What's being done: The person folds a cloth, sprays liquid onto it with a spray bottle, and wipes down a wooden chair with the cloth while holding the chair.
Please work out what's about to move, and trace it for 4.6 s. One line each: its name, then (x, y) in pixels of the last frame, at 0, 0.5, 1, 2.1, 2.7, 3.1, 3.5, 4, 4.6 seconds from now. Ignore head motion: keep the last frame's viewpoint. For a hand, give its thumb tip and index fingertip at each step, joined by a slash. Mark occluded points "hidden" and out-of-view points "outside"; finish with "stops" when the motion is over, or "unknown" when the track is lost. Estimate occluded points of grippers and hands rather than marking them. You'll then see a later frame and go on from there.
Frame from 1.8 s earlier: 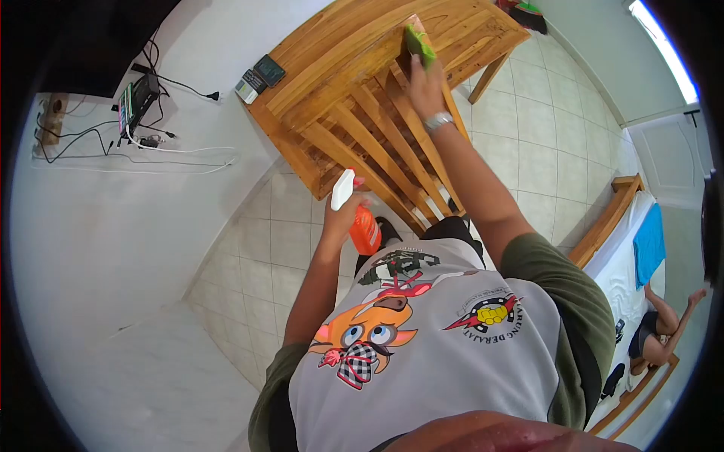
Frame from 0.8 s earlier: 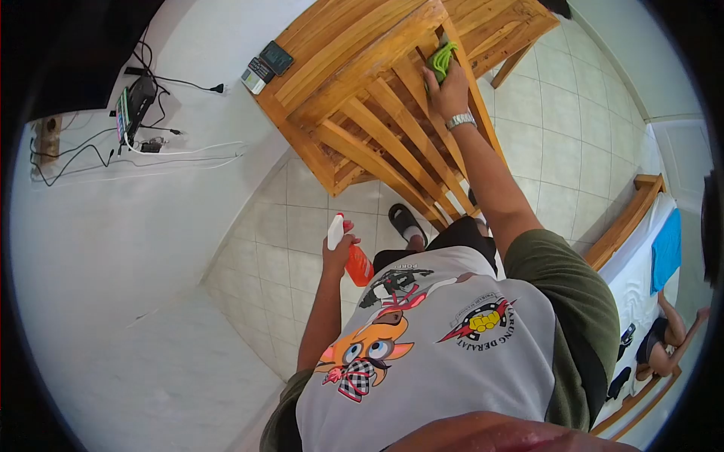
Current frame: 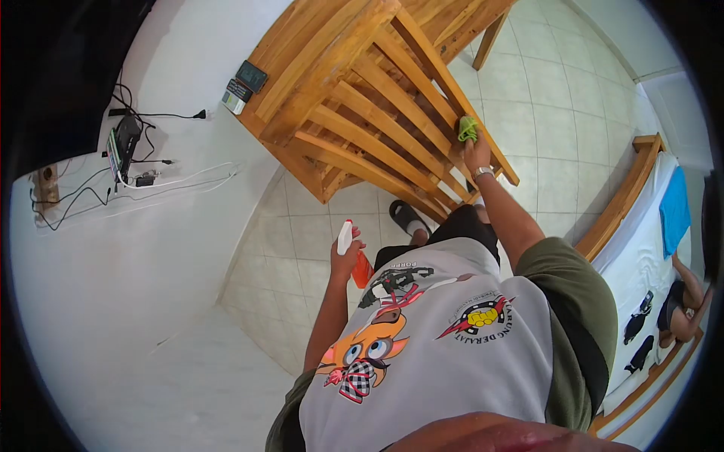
green cloth: (467, 129) (377, 43) (470, 161) (380, 65) (467, 159) (462, 127) (402, 102) (470, 183) (474, 148)
orange spray bottle with white nozzle: (356, 258) (355, 261) (360, 259) (360, 251) (356, 262) (358, 263) (359, 266) (361, 268) (410, 214)
left hand: (357, 242)/(355, 228) (357, 244)/(354, 231) (363, 243)/(362, 230) (362, 230)/(361, 219) (358, 242)/(358, 230) (364, 244)/(363, 230) (364, 247)/(363, 233) (368, 251)/(368, 239) (420, 204)/(424, 190)
right hand: (469, 139)/(473, 130) (376, 67)/(370, 35) (478, 167)/(478, 158) (348, 85)/(361, 55) (451, 168)/(464, 154) (467, 140)/(467, 136) (381, 129)/(379, 102) (456, 192)/(462, 176) (454, 150)/(470, 138)

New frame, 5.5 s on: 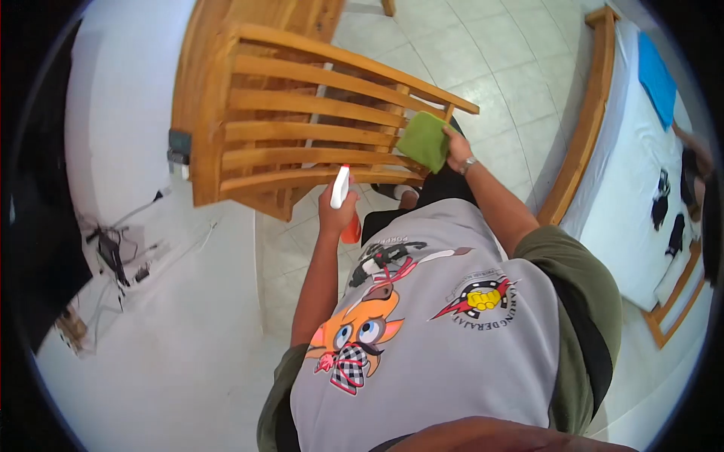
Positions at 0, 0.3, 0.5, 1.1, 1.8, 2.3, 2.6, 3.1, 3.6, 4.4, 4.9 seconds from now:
green cloth: (424, 140) (424, 101) (406, 88) (241, 94) (401, 115) (438, 124) (412, 125) (371, 99) (335, 82) (295, 130) (408, 137)
orange spray bottle with white nozzle: (347, 211) (297, 200) (276, 189) (311, 231) (337, 238) (341, 236) (345, 241) (284, 233) (277, 226) (308, 264) (336, 264)
left hand: (351, 193)/(349, 176) (287, 170)/(281, 157) (260, 155)/(260, 144) (302, 209)/(294, 193) (334, 221)/(330, 208) (339, 220)/(334, 204) (344, 224)/(339, 210) (270, 204)/(268, 191) (263, 196)/(261, 192) (304, 249)/(298, 236) (333, 248)/(330, 236)
right hand: (443, 126)/(434, 128) (433, 100)/(426, 93) (418, 86)/(409, 80) (237, 133)/(226, 98) (382, 134)/(394, 112) (425, 117)/(443, 118) (414, 129)/(412, 134) (386, 90)/(376, 85) (339, 78)/(337, 69) (277, 156)/(285, 126) (388, 142)/(407, 131)

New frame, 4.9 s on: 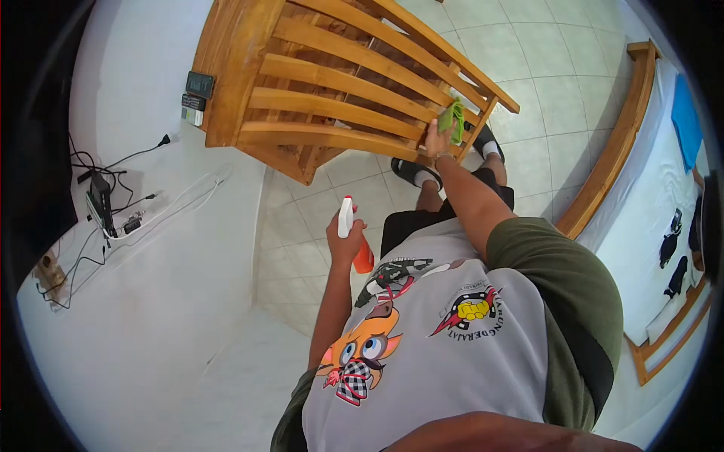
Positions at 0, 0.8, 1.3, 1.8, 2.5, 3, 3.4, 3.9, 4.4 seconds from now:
green cloth: (451, 120) (430, 111) (402, 49) (364, 61) (303, 98) (402, 120) (438, 133) (456, 143) (433, 129)
orange spray bottle with white nozzle: (356, 241) (381, 249) (323, 205) (333, 211) (333, 251) (345, 242) (352, 251) (356, 273) (335, 266)
left hand: (357, 222)/(354, 209) (386, 230)/(381, 215) (307, 172)/(304, 164) (323, 178)/(320, 174) (334, 230)/(328, 218) (350, 223)/(347, 210) (354, 233)/(350, 220) (359, 262)/(355, 252) (339, 255)/(337, 244)
right hand: (430, 119)/(450, 114) (436, 103)/(426, 103) (417, 34)/(393, 29) (356, 62)/(355, 52) (284, 134)/(297, 96) (382, 141)/(400, 117) (419, 141)/(439, 131) (446, 141)/(451, 138) (423, 135)/(427, 137)

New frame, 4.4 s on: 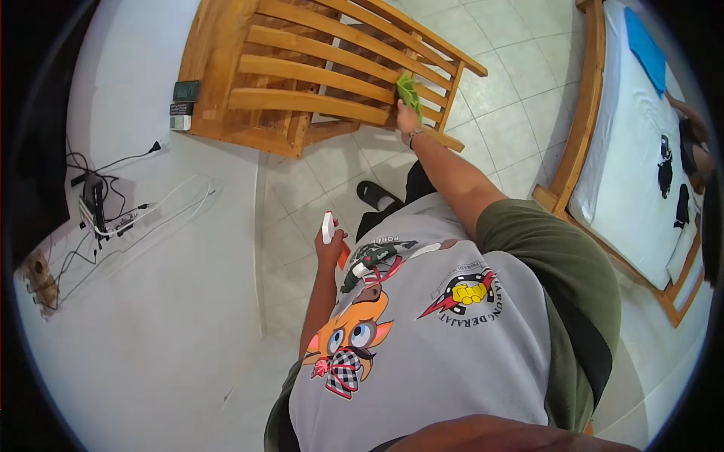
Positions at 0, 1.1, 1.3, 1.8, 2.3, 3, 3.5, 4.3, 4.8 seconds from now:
green cloth: (408, 94) (377, 111) (360, 89) (209, 93) (300, 96) (404, 120) (435, 130) (425, 126) (408, 125)
orange spray bottle with white nozzle: (337, 244) (268, 186) (290, 200) (305, 241) (309, 260) (328, 235) (338, 229) (323, 244) (321, 244)
left hand: (339, 230)/(336, 221) (257, 156)/(255, 150) (287, 167)/(285, 161) (302, 219)/(295, 207) (309, 241)/(302, 231) (330, 219)/(327, 204) (343, 211)/(342, 194) (326, 227)/(324, 215) (324, 224)/(322, 214)
right hand: (399, 99)/(404, 104) (385, 98)/(378, 87) (368, 78)/(360, 73) (200, 130)/(199, 91) (286, 125)/(292, 95) (390, 137)/(403, 113) (426, 145)/(437, 125) (425, 130)/(425, 126) (413, 126)/(414, 115)

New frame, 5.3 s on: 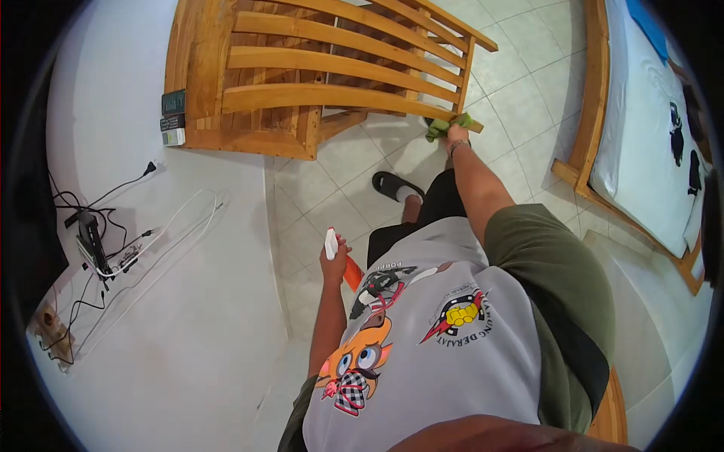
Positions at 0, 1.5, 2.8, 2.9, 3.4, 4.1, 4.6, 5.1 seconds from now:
green cloth: (447, 125) (362, 83) (464, 113) (476, 117) (458, 91) (418, 71) (345, 51) (284, 53)
orange spray bottle with white nozzle: (345, 263) (344, 283) (338, 263) (337, 260) (371, 241) (397, 238) (406, 248) (417, 260)
left hand: (342, 244)/(338, 234) (338, 266)/(335, 260) (335, 243)/(332, 235) (334, 239)/(331, 231) (369, 221)/(363, 210) (397, 220)/(388, 206) (402, 231)/(391, 219) (408, 238)/(399, 231)
right hand: (452, 124)/(451, 119) (360, 92)/(365, 89) (464, 102)/(464, 100) (475, 109)/(475, 105) (462, 94)/(460, 87) (421, 71)/(418, 72) (342, 59)/(339, 51) (289, 52)/(275, 40)

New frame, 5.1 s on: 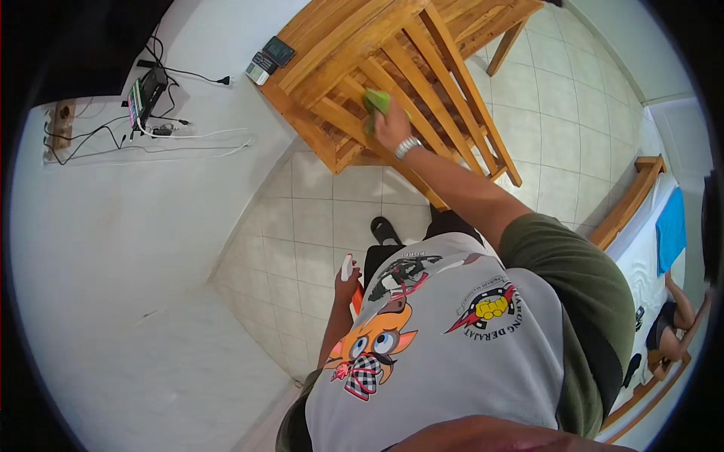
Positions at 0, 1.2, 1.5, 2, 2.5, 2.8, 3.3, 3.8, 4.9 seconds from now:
green cloth: (376, 106) (399, 77) (438, 127) (454, 160) (472, 183) (470, 173) (398, 33) (455, 115) (481, 172)
orange spray bottle with white nozzle: (353, 287) (355, 287) (352, 287) (357, 272) (361, 270) (362, 264) (360, 272) (360, 280) (366, 275)
left hand: (357, 269)/(355, 260) (357, 269)/(355, 261) (357, 270)/(353, 260) (366, 259)/(364, 248) (371, 258)/(371, 246) (372, 251)/(371, 238) (368, 257)/(366, 244) (368, 265)/(368, 254) (376, 263)/(376, 251)
right hand: (378, 109)/(377, 94) (388, 85)/(391, 82) (426, 132)/(429, 128) (448, 175)/(453, 156) (466, 186)/(466, 182) (474, 176)/(475, 170) (395, 46)/(401, 30) (451, 123)/(456, 111) (478, 174)/(481, 174)

